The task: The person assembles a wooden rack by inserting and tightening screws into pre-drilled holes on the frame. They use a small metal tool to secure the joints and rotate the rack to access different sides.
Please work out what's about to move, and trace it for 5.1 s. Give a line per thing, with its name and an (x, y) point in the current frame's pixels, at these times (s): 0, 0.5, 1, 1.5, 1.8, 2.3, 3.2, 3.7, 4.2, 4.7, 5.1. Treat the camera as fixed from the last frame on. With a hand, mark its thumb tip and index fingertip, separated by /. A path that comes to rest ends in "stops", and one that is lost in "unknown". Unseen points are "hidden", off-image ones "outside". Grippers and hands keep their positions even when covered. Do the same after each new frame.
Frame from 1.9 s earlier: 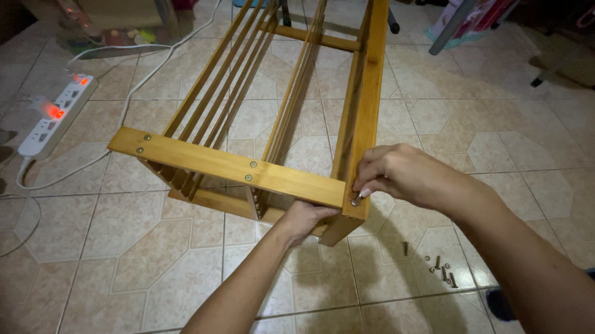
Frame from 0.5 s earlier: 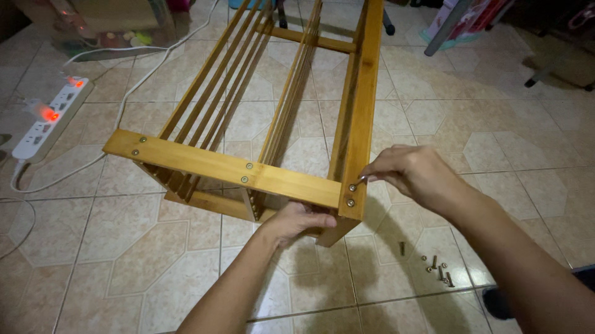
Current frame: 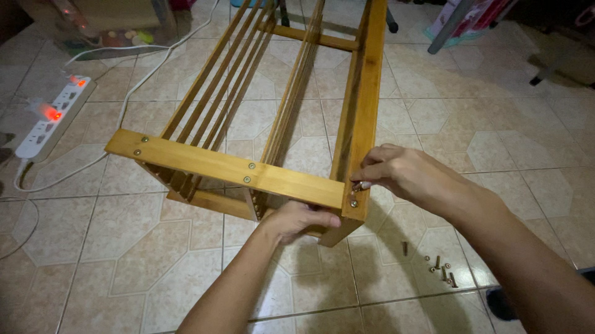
wooden slatted rack: (276, 121) (276, 121) (276, 121) (276, 121) (276, 121) (276, 121) (276, 121) (291, 94) (301, 97) (308, 100) (323, 93)
small metal hex key: (357, 186) (358, 183) (356, 184) (358, 184) (359, 186) (360, 184) (373, 177) hidden hidden hidden hidden
left hand: (335, 223)/(340, 198) (335, 221)/(340, 197) (336, 207)/(339, 193) (339, 203)/(341, 194) (339, 204)/(342, 194) (337, 202)/(340, 191) (338, 215)/(340, 203) (390, 186)/(353, 131) (390, 176)/(368, 134) (422, 164)/(389, 112) (455, 119)/(419, 80)
right hand: (366, 184)/(351, 178) (369, 183)/(358, 177) (366, 185)/(352, 179) (359, 176)/(362, 171) (366, 184)/(372, 184) (363, 183)/(372, 190) (384, 179)/(388, 178) (380, 167)/(379, 164) (374, 188)/(368, 202) (384, 199)/(380, 213) (416, 184)/(394, 183)

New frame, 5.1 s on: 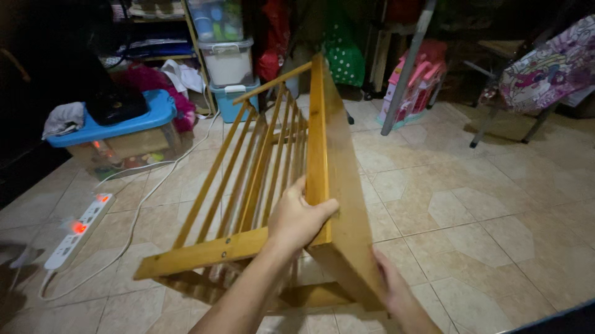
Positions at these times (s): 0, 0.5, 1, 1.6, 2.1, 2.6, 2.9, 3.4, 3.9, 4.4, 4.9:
wooden slatted rack: (277, 190) (309, 182) (312, 184) (298, 182) (286, 194) (298, 202) (298, 203) (295, 206) (298, 204) (308, 200) (306, 194)
left hand: (335, 205)/(319, 180) (283, 183)/(275, 163) (240, 202)/(253, 182) (214, 223)/(240, 212) (205, 250)/(233, 245) (213, 270)/(241, 271) (220, 280)/(246, 281) (213, 258)/(237, 253) (230, 224)/(220, 219) (254, 238)/(224, 214) (256, 229)/(225, 215)
right hand: (377, 253)/(361, 255) (402, 203)/(382, 201) (388, 177)/(372, 180) (360, 168)/(347, 160) (270, 176)/(292, 153) (217, 222)/(241, 188) (211, 240)/(230, 204) (213, 237)/(223, 219) (255, 280)/(251, 248) (271, 293)/(260, 259) (273, 293)/(255, 251)

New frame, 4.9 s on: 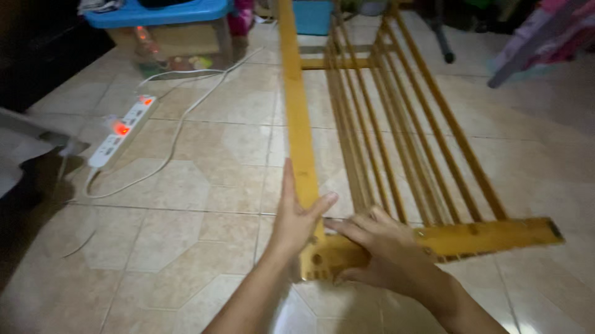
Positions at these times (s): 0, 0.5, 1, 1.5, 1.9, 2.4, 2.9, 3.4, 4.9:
wooden slatted rack: (383, 148) (382, 157) (382, 157) (382, 157) (378, 158) (373, 163) (376, 161) (379, 162) (364, 149)
metal screw: hidden hidden hidden hidden (358, 229) (391, 227) hidden hidden (359, 256)
left hand: (330, 194)/(287, 162) (512, 304)/(518, 299) (495, 327)/(511, 321) (322, 233)/(315, 185) (312, 185)/(314, 198) (341, 204)/(336, 218) (351, 202)/(348, 213) (356, 207)/(351, 217) (351, 305)/(372, 247)
right hand: (339, 284)/(325, 225) (529, 293)/(531, 290) (465, 297)/(469, 292) (449, 285)/(440, 277) (364, 228)/(372, 220) (400, 224)/(407, 217) (380, 254)/(381, 238) (364, 268)/(361, 259) (384, 285)/(378, 244)

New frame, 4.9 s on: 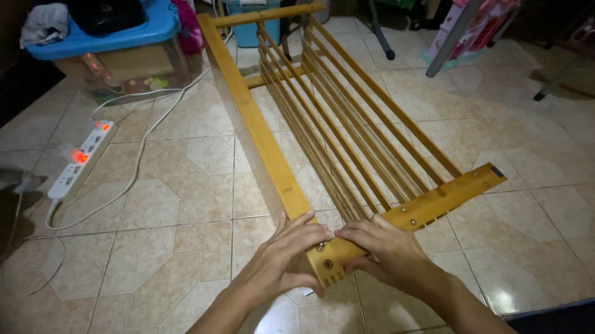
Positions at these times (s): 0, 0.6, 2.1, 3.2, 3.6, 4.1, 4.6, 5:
wooden slatted rack: (321, 148) (324, 149) (335, 153) (331, 151) (330, 150) (319, 144) (318, 143) (323, 141)
left hand: (320, 295)/(330, 236) (319, 293)/(330, 246) (328, 282)/(324, 228) (325, 294)/(320, 234) (324, 299)/(324, 236) (320, 302)/(324, 229) (355, 218)/(355, 213) (349, 213)/(353, 211)
right hand: (349, 270)/(338, 233) (351, 270)/(337, 230) (347, 273)/(334, 234) (343, 275)/(335, 231) (352, 271)/(321, 256) (355, 261)/(345, 222) (454, 270)/(454, 266) (447, 297)/(454, 291)

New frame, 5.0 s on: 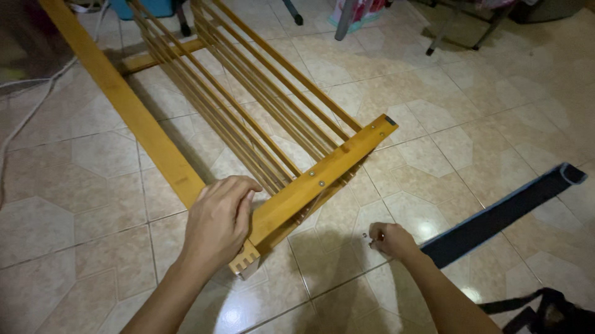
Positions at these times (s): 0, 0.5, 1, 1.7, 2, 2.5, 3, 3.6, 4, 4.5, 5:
small metal hex key: hidden hidden hidden (260, 216) hidden hidden hidden hidden hidden (226, 216) (205, 242)
metal screw: hidden hidden (247, 254) (221, 258) stops
small metal nut: hidden hidden hidden hidden hidden hidden hidden (299, 212) (262, 204) (324, 174) hidden
left hand: (250, 195)/(255, 192) (224, 199)/(242, 188) (209, 213)/(223, 202) (207, 214)/(222, 202) (213, 215)/(224, 203) (259, 220)/(253, 191) (271, 204)/(281, 199) (312, 262)/(300, 246) (277, 230)/(263, 223) (248, 210)/(249, 206) (196, 255)/(193, 250)
right hand: (373, 246)/(378, 240) (372, 232)/(370, 228) (266, 251)/(260, 249) (234, 254)/(231, 253) (245, 231)/(247, 225) (357, 188)/(355, 189) (362, 238)/(361, 233) (319, 214)/(306, 202) (277, 200)/(264, 185) (330, 178)/(325, 165) (264, 245)/(255, 237)

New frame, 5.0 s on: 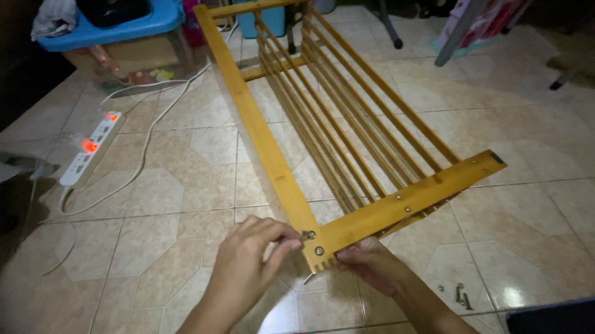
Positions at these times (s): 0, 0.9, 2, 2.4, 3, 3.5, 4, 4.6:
small metal hex key: (304, 237) (316, 243) (333, 232) (332, 227) (321, 247) (332, 257) stops
left hand: (295, 246)/(292, 240) (310, 252)/(305, 247) (326, 240)/(329, 238) (325, 238)/(327, 235) (315, 251)/(311, 246) (320, 255)/(316, 252) stops
right hand: (342, 255)/(333, 244) (321, 239)/(315, 238) (330, 247)/(329, 242) (332, 249)/(325, 233) (328, 250)/(319, 241) (326, 242)/(317, 241) (322, 241)/(315, 246) (323, 241)/(314, 245)

